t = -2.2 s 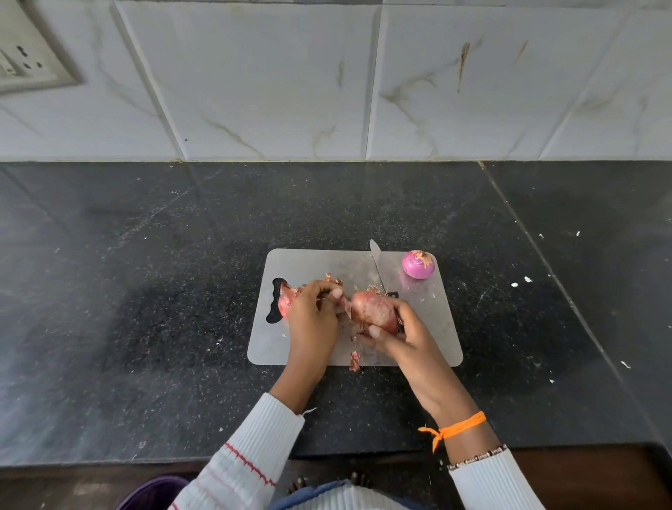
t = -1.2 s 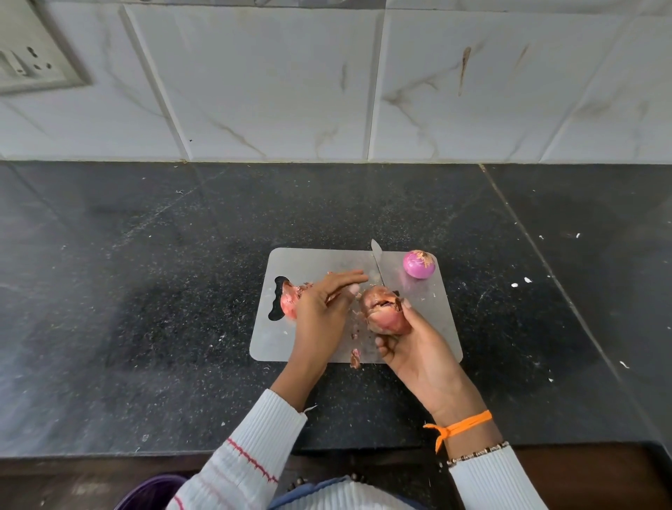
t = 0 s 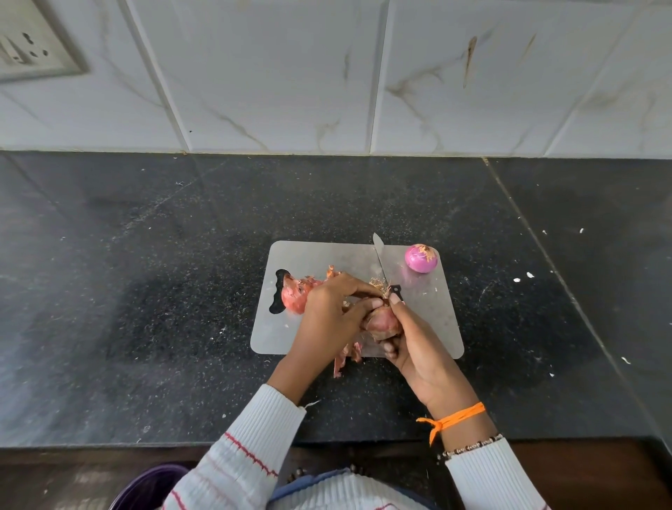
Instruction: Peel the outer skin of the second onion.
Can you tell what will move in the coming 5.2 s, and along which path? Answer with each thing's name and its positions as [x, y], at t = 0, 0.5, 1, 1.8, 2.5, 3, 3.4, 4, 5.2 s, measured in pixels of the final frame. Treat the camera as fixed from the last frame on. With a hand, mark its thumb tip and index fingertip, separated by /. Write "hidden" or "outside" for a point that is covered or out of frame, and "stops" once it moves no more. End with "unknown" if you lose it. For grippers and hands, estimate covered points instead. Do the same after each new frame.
red onion: [382, 320] [379, 317] [387, 308] [372, 306] [355, 302] [361, 298] [361, 298] [358, 298] [354, 305]
left hand: [375, 299]/[380, 290] [366, 288]/[372, 291] [357, 280]/[368, 275] [366, 299]/[375, 291] [342, 278]/[365, 289] [379, 312]/[369, 278] [375, 324]/[355, 268] [367, 323]/[350, 272] [380, 319]/[366, 292]
right hand: [388, 293]/[367, 301] [387, 293]/[365, 296] [399, 295]/[381, 292] [392, 303]/[395, 301] [371, 302]/[375, 283] [382, 295]/[378, 279] [374, 298]/[381, 295] [380, 303]/[377, 303] [360, 289]/[370, 282]

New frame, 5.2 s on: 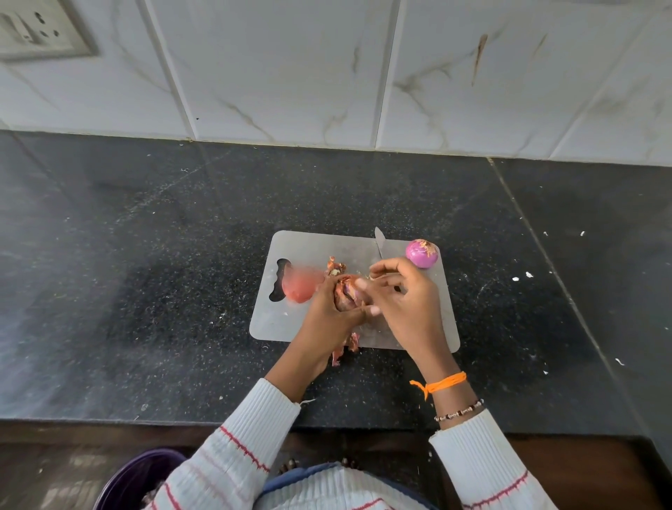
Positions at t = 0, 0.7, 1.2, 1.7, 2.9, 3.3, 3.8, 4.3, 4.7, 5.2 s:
left hand: [379, 309]/[365, 283] [379, 322]/[367, 282] [373, 315]/[361, 278] [375, 314]/[361, 274] [372, 301]/[355, 268] [370, 292]/[355, 276] [371, 312]/[360, 281] [360, 301]/[342, 273] [364, 305]/[347, 277] [367, 301]/[350, 276]
right hand: [360, 279]/[370, 272] [385, 269]/[381, 271] [367, 275]/[366, 274] [365, 292]/[366, 282] [379, 282]/[369, 271] [363, 282]/[365, 267] [359, 303]/[365, 279] [361, 282]/[361, 272] [357, 291]/[359, 270] [379, 284]/[371, 274]

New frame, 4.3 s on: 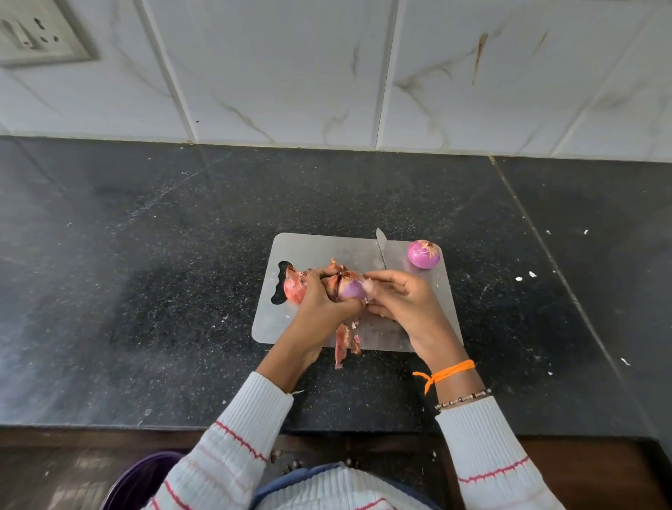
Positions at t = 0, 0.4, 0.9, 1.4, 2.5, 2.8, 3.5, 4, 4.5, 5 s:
red onion: [345, 288] [348, 290] [351, 291] [350, 290] [356, 296] [356, 295] [352, 297] [358, 300] [348, 293] [350, 300]
left hand: [363, 303]/[345, 276] [366, 307]/[349, 279] [370, 304]/[352, 278] [363, 305]/[352, 277] [366, 313]/[363, 280] [373, 312]/[357, 272] [368, 311]/[361, 272] [369, 323]/[371, 270] [372, 318]/[355, 269] [369, 328]/[359, 276]
right hand: [363, 285]/[363, 274] [360, 294]/[362, 272] [381, 286]/[373, 276] [364, 290]/[366, 273] [381, 292]/[376, 282] [370, 289]/[373, 282] [381, 281]/[382, 285] [407, 280]/[408, 287] [364, 280]/[365, 279] [366, 296]/[366, 285]

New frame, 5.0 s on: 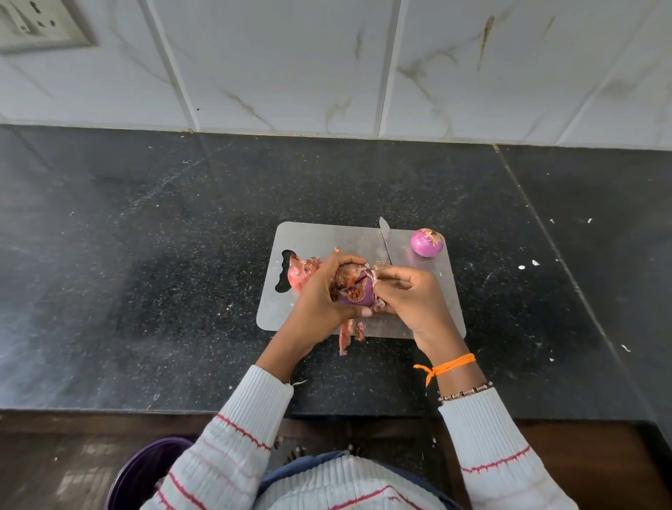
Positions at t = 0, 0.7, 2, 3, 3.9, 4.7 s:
red onion: [354, 287] [350, 282] [357, 273] [352, 277] [357, 282] [363, 284]
left hand: [374, 315]/[363, 264] [373, 308]/[355, 260] [371, 286]/[364, 252] [367, 302]/[358, 255] [374, 310]/[367, 257] [379, 305]/[369, 261]
right hand: [370, 283]/[370, 273] [366, 285]/[370, 272] [385, 277]/[383, 269] [373, 286]/[369, 271] [369, 282]/[372, 269] [384, 285]/[380, 269]

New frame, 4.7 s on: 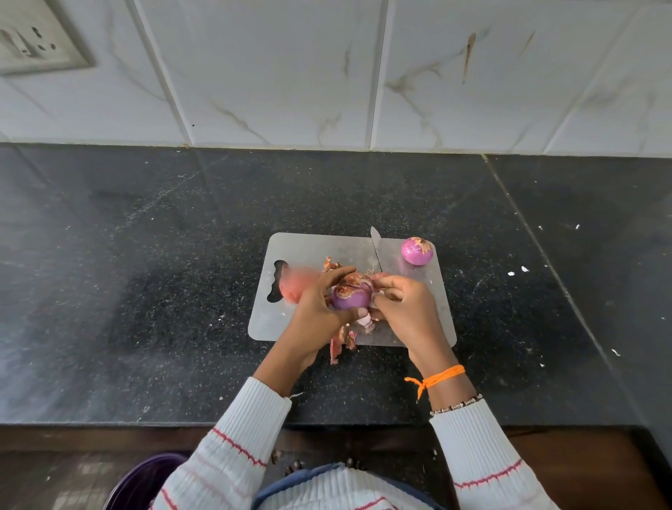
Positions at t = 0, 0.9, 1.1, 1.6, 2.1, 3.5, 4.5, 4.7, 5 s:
red onion: [352, 292] [340, 280] [338, 280] [341, 287] [348, 289] [356, 283] [350, 286] stops
left hand: [368, 312]/[357, 269] [350, 292]/[344, 268] [348, 297]/[341, 262] [358, 292]/[353, 276] [367, 287]/[356, 279] [364, 304]/[362, 262] [354, 299]/[350, 265] [355, 298]/[351, 269] [352, 294]/[347, 268]
right hand: [373, 293]/[369, 277] [371, 296]/[358, 284] [370, 284]/[361, 272] [361, 282]/[361, 263] [367, 282]/[367, 283] [381, 282]/[382, 278] [366, 278]/[365, 274] [368, 281]/[366, 276] [380, 272]/[368, 269]

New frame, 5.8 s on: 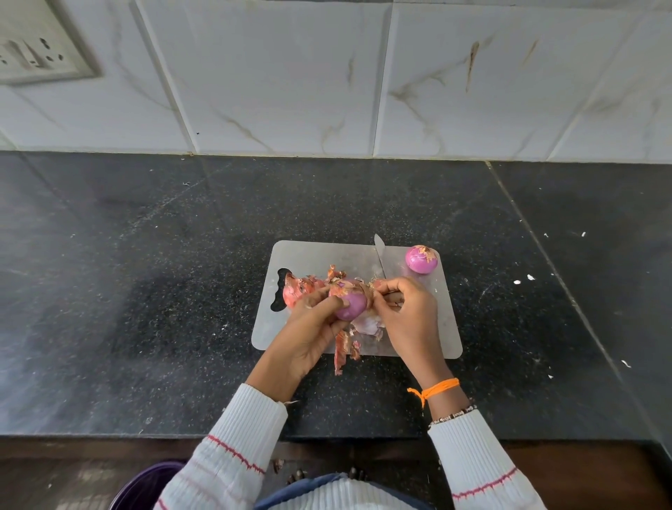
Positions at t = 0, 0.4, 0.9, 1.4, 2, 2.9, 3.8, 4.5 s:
left hand: [350, 305]/[345, 291] [348, 306]/[351, 291] [362, 324]/[353, 279] [367, 323]/[353, 280] [363, 323]/[359, 276] [368, 336]/[365, 290] [368, 323]/[344, 279] [363, 316]/[351, 278]
right hand: [374, 294]/[375, 290] [390, 291]/[377, 284] [364, 302]/[368, 297] [372, 297]/[373, 291] [367, 279]/[368, 275] [371, 300]/[371, 289] [360, 289]/[359, 302] [368, 296]/[369, 295]

